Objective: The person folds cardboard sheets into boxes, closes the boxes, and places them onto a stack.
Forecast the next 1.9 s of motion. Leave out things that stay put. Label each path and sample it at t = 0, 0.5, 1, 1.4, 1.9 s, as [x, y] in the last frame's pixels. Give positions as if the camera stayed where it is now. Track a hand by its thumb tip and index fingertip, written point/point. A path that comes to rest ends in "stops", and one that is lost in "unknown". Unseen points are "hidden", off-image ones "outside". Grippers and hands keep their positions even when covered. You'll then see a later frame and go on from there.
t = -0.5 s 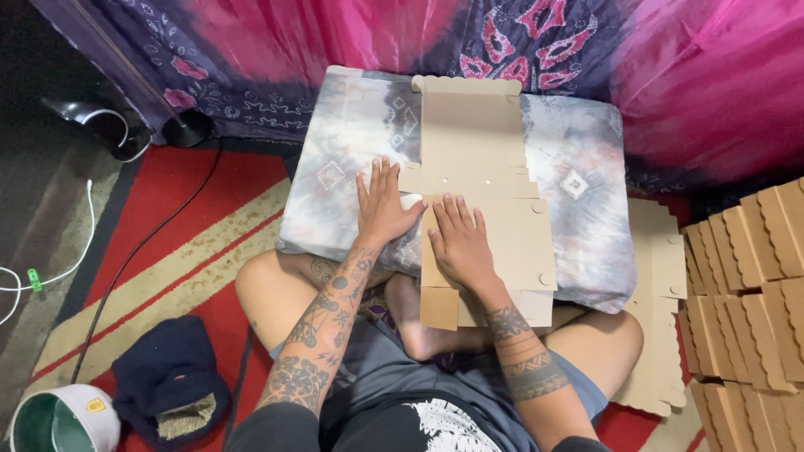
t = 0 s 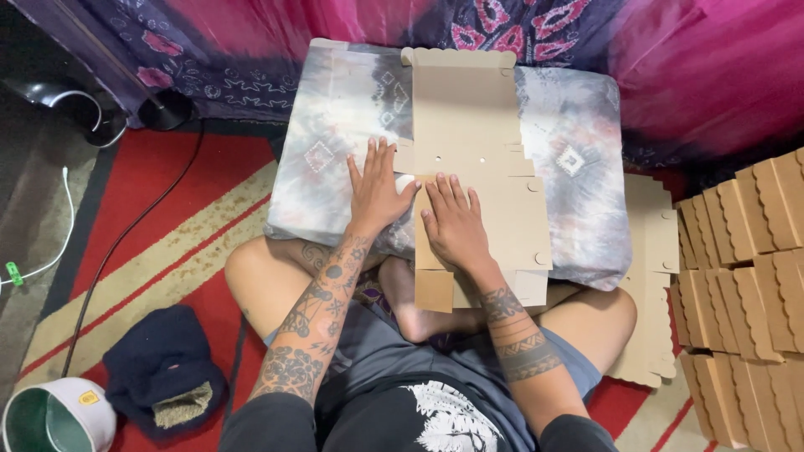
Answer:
flat die-cut cardboard box sheet: [477, 178] [476, 178] [476, 179] [475, 190] [477, 205]
left hand: [420, 183]/[394, 146] [429, 186]/[421, 170] [419, 170]/[400, 136] [417, 173]/[396, 135] [416, 190]/[417, 172]
right hand: [423, 212]/[427, 186] [424, 213]/[429, 186] [420, 196]/[427, 171] [419, 208]/[426, 182] [419, 228]/[426, 201]

